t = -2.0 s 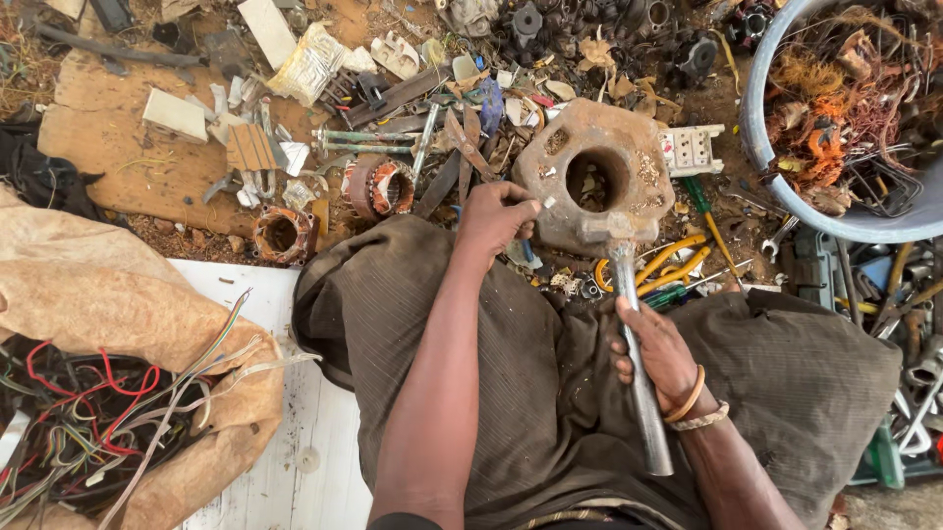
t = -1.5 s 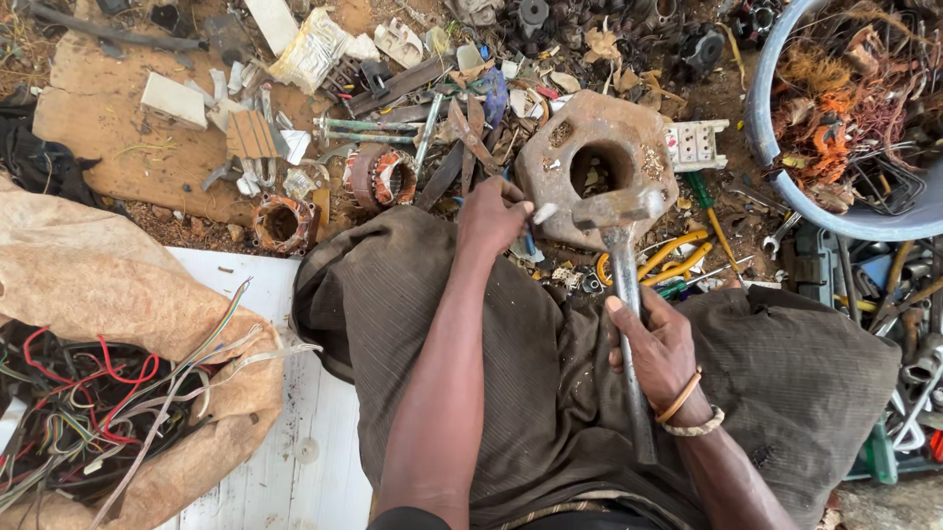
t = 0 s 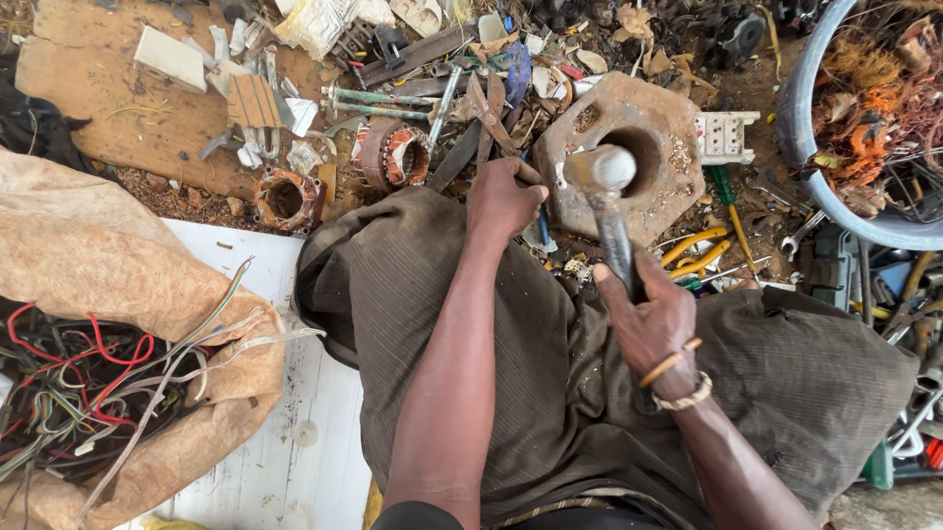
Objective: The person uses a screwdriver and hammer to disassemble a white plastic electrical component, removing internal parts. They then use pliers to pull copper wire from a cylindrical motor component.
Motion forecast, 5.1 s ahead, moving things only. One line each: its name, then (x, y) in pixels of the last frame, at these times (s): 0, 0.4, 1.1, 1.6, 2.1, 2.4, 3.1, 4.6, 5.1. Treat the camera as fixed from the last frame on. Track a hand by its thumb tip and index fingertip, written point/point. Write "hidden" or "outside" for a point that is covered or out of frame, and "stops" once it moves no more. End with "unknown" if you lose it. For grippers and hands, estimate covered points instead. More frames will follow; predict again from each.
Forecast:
steel hammer: (617, 247) (619, 244) (626, 250) (624, 253) (616, 250) (635, 249) (623, 250) (634, 258) (620, 250)
right hand: (601, 271)/(629, 240) (605, 269)/(635, 235) (610, 281)/(630, 248) (610, 281)/(641, 249) (605, 277)/(630, 244) (620, 279)/(650, 241) (611, 270)/(642, 236) (618, 280)/(645, 244) (604, 273)/(638, 238)

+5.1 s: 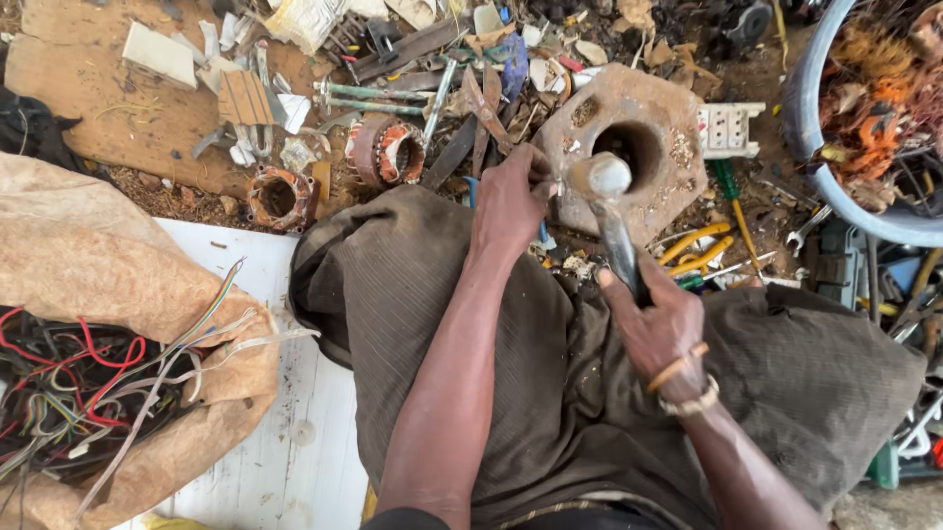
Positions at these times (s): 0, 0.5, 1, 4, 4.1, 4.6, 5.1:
steel hammer: (619, 247) (640, 265) (651, 285) (635, 292) stops
small white plastic piece: (560, 187) (571, 151) stops
left hand: (551, 186)/(544, 170) (544, 186)/(546, 166) (516, 156)/(514, 145) outside (733, 259)/(737, 204) (597, 81)/(591, 60) (586, 9)/(592, 9)
right hand: (603, 270)/(638, 234) (627, 290)/(634, 271) (639, 273)/(669, 241) unknown

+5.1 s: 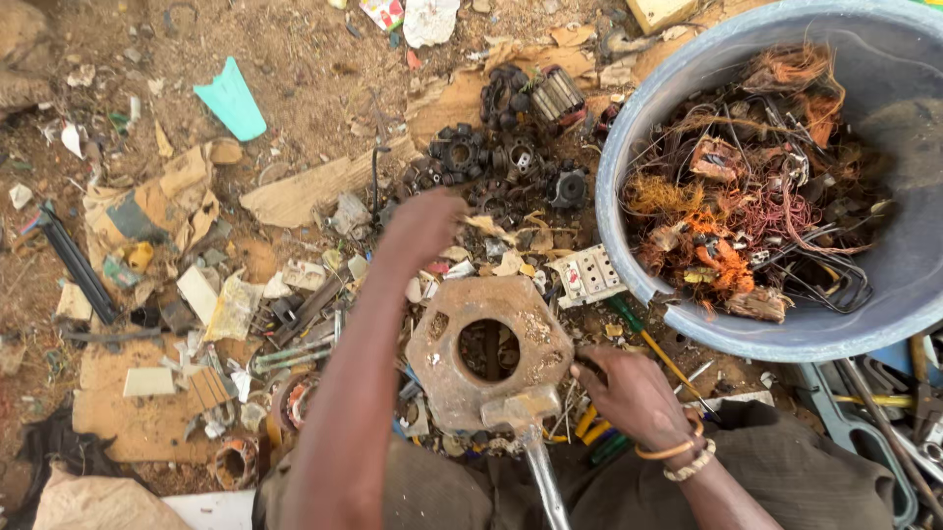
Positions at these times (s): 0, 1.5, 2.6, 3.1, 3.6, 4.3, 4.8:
cylindrical copper-wound motor part: (295, 400) (295, 400) (313, 400) (270, 412) stops
blue-purple scrap: hidden (381, 320) (261, 277) stops
left hand: (447, 216)/(455, 210) (388, 336)/(381, 310) (321, 382)/(289, 362) (378, 395)/(387, 390) (414, 369)/(414, 343) (415, 348)/(409, 324) (414, 343)/(411, 326)
right hand: (578, 372)/(581, 354) (606, 352)/(609, 333) (607, 338)/(611, 325) (607, 332)/(615, 317) (605, 326)/(616, 315) (611, 339)/(619, 326) (578, 267)/(571, 258)

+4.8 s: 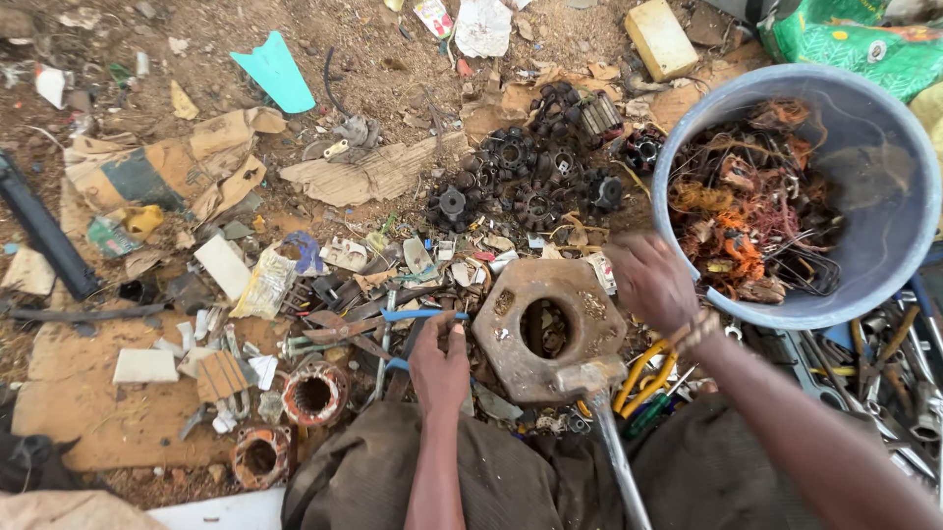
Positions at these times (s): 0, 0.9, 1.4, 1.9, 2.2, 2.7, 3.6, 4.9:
steel hammer: (610, 442) (610, 442) (610, 442) (610, 442) (618, 444) (608, 262) (558, 251) (558, 251)
dark round stator with copper coils: (642, 150) (640, 150) (609, 166) (505, 314) (501, 320) (459, 312) (454, 312) (463, 311)
white plastic socket block: (600, 271) (600, 271) (600, 271) (600, 271) (600, 271) (601, 255) (602, 233) (720, 37)
left hand: (456, 329)/(449, 314) (477, 340)/(470, 331) (462, 328)/(453, 317) (523, 332)/(482, 286) (528, 345)/(475, 291) (496, 320)/(427, 293) (483, 321)/(424, 296) (495, 325)/(432, 288)
right hand: (615, 259)/(607, 252) (632, 186)/(661, 162) (612, 184)/(609, 144) (584, 384)/(627, 328) (598, 460)/(605, 464) (602, 285)/(604, 263) (586, 253)/(643, 191) (557, 363)/(555, 345)

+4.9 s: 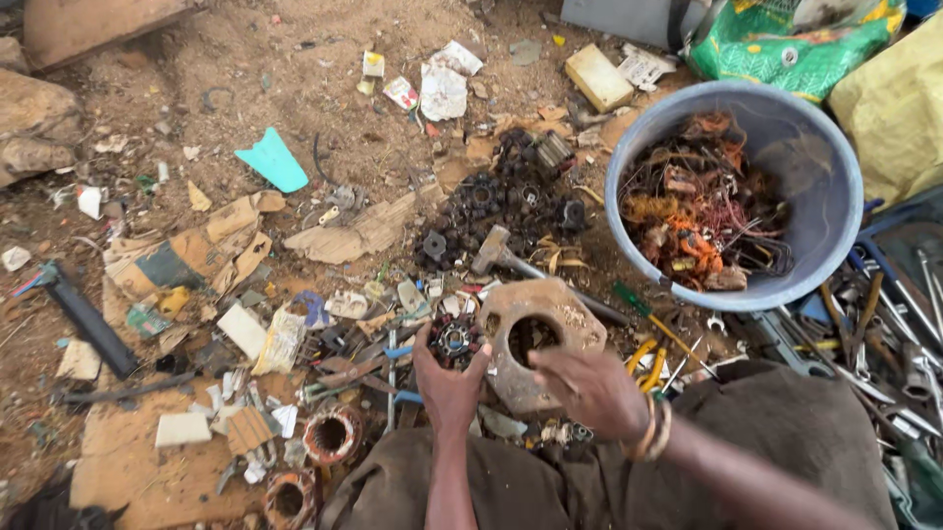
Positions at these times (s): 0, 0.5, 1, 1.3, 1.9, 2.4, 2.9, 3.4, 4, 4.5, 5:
dark round stator with copper coils: (455, 340) (522, 385) (626, 450) (584, 439) (484, 452) (494, 448) (511, 428) (501, 417) (507, 414) (511, 409) (494, 377)
green-handled screwdriver with yellow shaft: (660, 324) (660, 324) (660, 324) (660, 324) (660, 324) (645, 326) (644, 337) (611, 355) (670, 320) (615, 325) (595, 295)
left hand: (487, 350)/(427, 324) (556, 405)/(488, 353) (670, 504)/(599, 424) (588, 494)/(542, 415) (438, 458)/(468, 420) (448, 450)/(480, 420) (461, 435)/(493, 411) (460, 418)/(497, 398) (467, 411)/(503, 393) (473, 404)/(509, 391) (456, 373)/(483, 363)
right hand: (544, 374)/(539, 358) (656, 438)/(671, 393) (655, 461)/(627, 411) (618, 460)/(601, 412) (671, 350)/(673, 337) (663, 352)/(658, 349) (663, 360)/(640, 344) (589, 342)/(582, 331) (656, 316)/(643, 317) (593, 332)/(584, 331) (604, 329)/(596, 320)

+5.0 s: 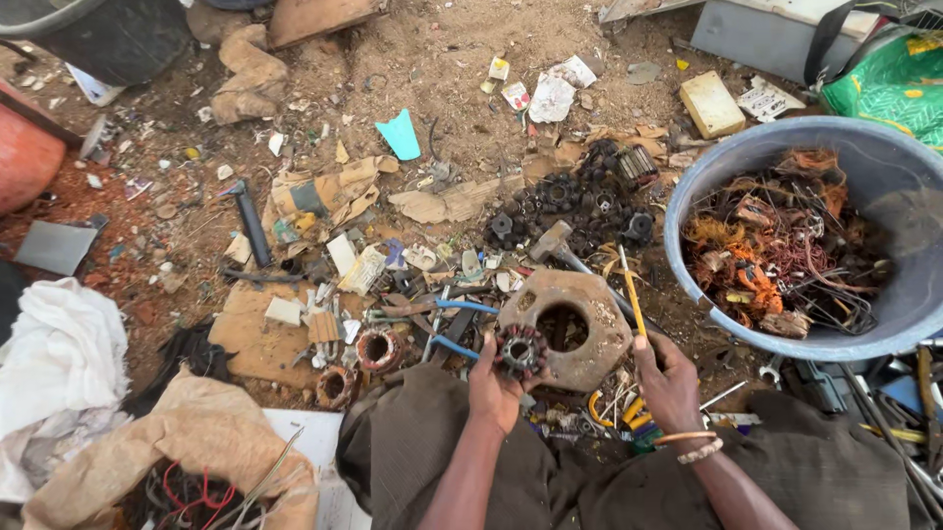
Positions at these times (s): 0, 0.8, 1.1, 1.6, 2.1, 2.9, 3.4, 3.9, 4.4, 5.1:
dark round stator with copper coils: (520, 352) (530, 351) (522, 350) (514, 344) (501, 354) (505, 346) (549, 332) (596, 359) (605, 359) (616, 364)
green-handled screwdriver with yellow shaft: (635, 305) (608, 311) (581, 333) (596, 351) (601, 364) (599, 374) (616, 325) (631, 336) (649, 340) (650, 325)
left hand: (488, 336)/(516, 338) (497, 334)/(530, 324) (483, 333)/(527, 329) (477, 328)/(523, 320) (467, 334)/(514, 322) (463, 332)/(493, 326) (504, 331)/(529, 322) (535, 345)/(576, 340) (557, 353)/(581, 347) (577, 371)/(593, 351)
right hand: (636, 339)/(635, 333) (621, 353)/(631, 333) (611, 380)/(621, 357) (632, 395)/(632, 365) (649, 409)/(634, 390) (638, 418)/(638, 409) (618, 359)/(609, 344) (619, 374)/(610, 361) (631, 377)/(617, 363) (636, 383)/(618, 361)

